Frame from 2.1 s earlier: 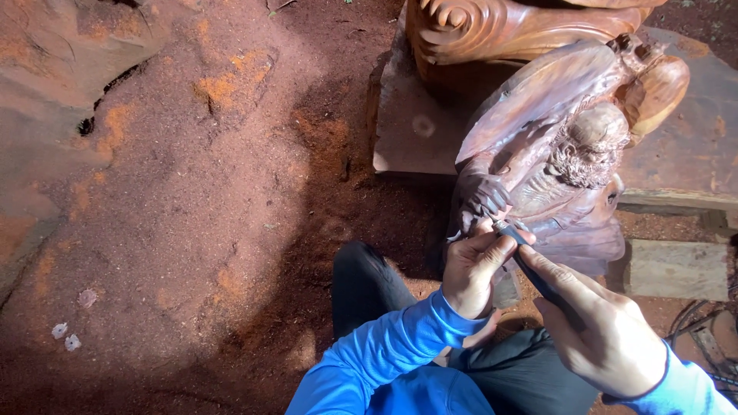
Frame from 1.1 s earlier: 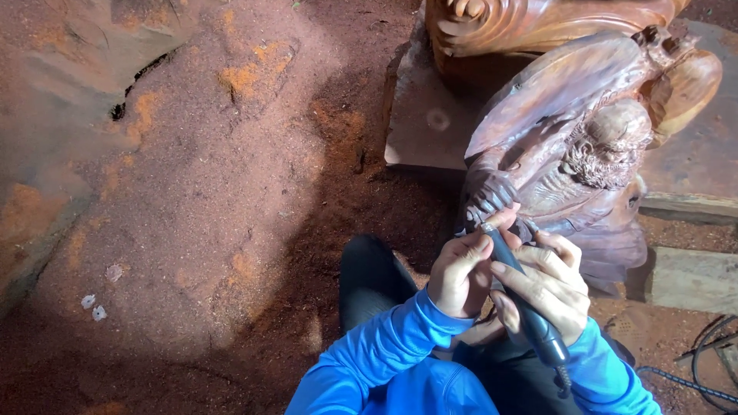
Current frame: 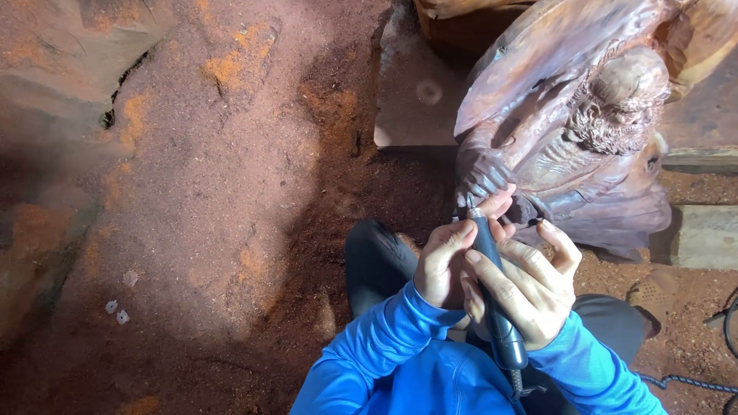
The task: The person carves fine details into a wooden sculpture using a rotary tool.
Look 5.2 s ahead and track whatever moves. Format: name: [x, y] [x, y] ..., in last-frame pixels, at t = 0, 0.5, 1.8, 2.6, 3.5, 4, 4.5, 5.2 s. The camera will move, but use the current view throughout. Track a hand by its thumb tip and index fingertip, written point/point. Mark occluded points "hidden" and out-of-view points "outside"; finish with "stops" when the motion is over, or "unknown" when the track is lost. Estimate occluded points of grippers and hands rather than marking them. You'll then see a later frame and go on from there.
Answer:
black corded rotary tool: [497, 288] [498, 288] [494, 290] [513, 290] [502, 285] [505, 301] [495, 285] [491, 289]
left hand: [469, 228]/[502, 225] [473, 230]/[504, 210] [475, 231]/[505, 199] [480, 228]/[506, 207] [481, 228]/[508, 207] [482, 250]/[501, 254] [472, 219]/[500, 214] [482, 225]/[504, 199]
right hand: [460, 284]/[468, 254] [459, 293]/[471, 257] [458, 290]/[471, 255] [481, 277]/[485, 253] [473, 282]/[481, 256] [525, 316]/[500, 264] [509, 300]/[492, 237] [499, 305]/[494, 244]

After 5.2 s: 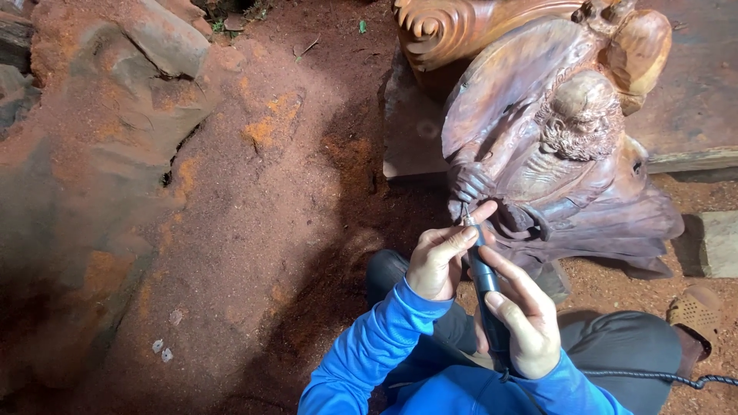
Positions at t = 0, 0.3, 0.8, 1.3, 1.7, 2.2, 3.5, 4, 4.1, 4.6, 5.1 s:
black corded rotary tool: [488, 290] [485, 294] [484, 286] [488, 285] [494, 286] [495, 284] [499, 265] [506, 266] [509, 268] [545, 278] [554, 257]
left hand: [470, 233]/[490, 210] [468, 245]/[488, 249] [467, 235]/[486, 223] [473, 234]/[490, 231] [481, 239]/[498, 239] [473, 236]/[490, 236] [481, 230]/[493, 223] [491, 235]/[500, 230] [496, 243]/[505, 232] [512, 241]/[529, 239] [503, 225]/[512, 218]
right hand: [496, 304]/[485, 250] [489, 316]/[492, 252] [490, 302]/[489, 243] [493, 300]/[494, 244] [498, 302]/[498, 247] [500, 299]/[494, 245] [506, 277]/[493, 243] [510, 275]/[498, 240] [516, 286]/[509, 245] [512, 277]/[525, 249] [504, 242]/[507, 217]

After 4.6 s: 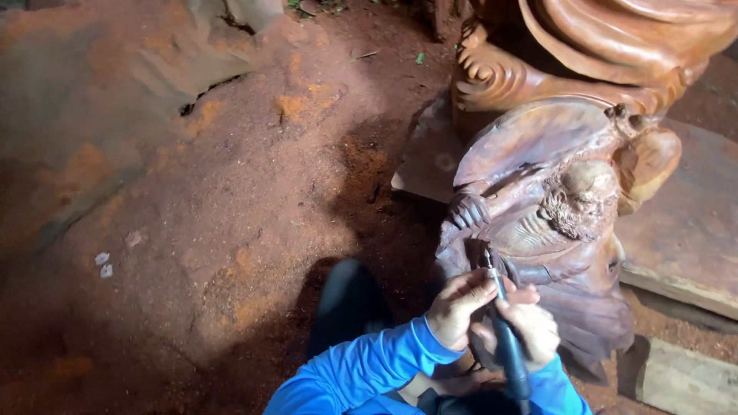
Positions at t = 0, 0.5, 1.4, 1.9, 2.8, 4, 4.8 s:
black corded rotary tool: [507, 334] [524, 313] [512, 310] [512, 308] [513, 305] stops
left hand: [493, 288]/[507, 292] [492, 266]/[501, 264] [483, 256]/[495, 259] [485, 249]/[493, 265] [487, 246]/[495, 262] [488, 251]/[501, 255] [487, 253]/[499, 259]
right hand: [477, 324]/[500, 303] [485, 284]/[497, 263] [478, 280]/[485, 253] [474, 281]/[485, 250] stops

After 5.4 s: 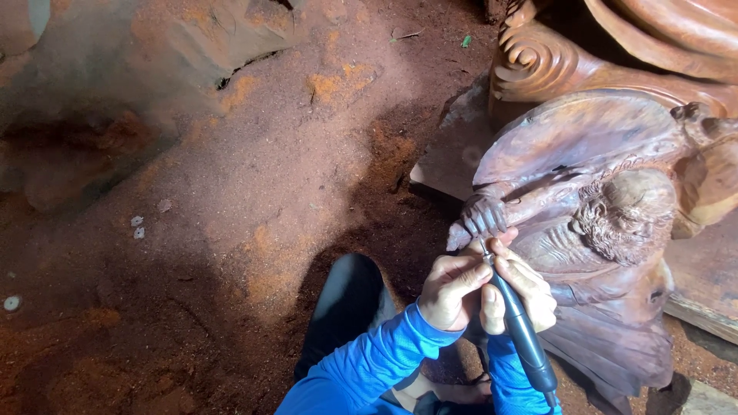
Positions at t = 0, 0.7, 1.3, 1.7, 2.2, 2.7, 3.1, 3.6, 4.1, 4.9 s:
left hand: [493, 261]/[509, 268] [484, 273]/[509, 254] [483, 275]/[508, 250] [486, 277]/[506, 267] [485, 277]/[509, 252] [484, 277]/[509, 253] [485, 278]/[508, 255] [489, 278]/[511, 265] [490, 276]/[508, 269] [488, 277]/[504, 273]

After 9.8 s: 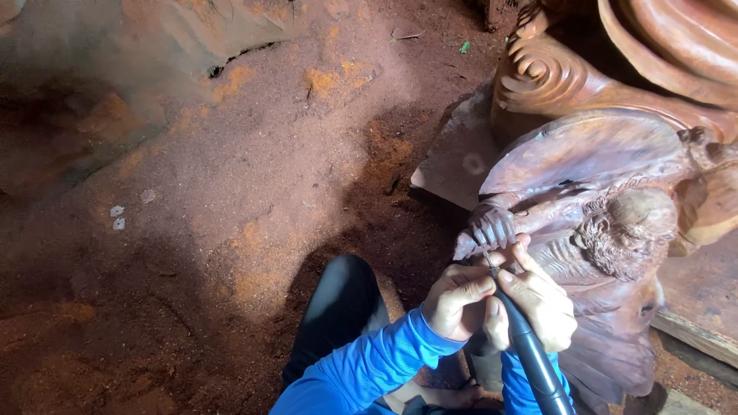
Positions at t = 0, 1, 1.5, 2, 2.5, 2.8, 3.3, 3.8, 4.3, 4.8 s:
black corded rotary tool: [526, 339] [528, 336] [530, 338] [519, 342] [510, 331] [510, 332] [494, 321] [484, 313] [483, 317] [483, 323]
left hand: [490, 288]/[505, 274] [491, 287]/[514, 266] [494, 288]/[519, 257] [500, 298]/[519, 289] [488, 285]/[502, 283] [491, 285]/[506, 282] [469, 260]/[481, 266] [466, 256]/[480, 256] [464, 260]/[467, 272] [466, 266]/[477, 272]
right hand: [492, 297]/[503, 274] [494, 298]/[505, 271] [498, 300]/[509, 275] [488, 352]/[512, 294] [475, 317]/[493, 283] [480, 319]/[496, 281] [464, 268]/[477, 247] [457, 264]/[471, 238] [452, 265]/[467, 242] [449, 266]/[466, 245]

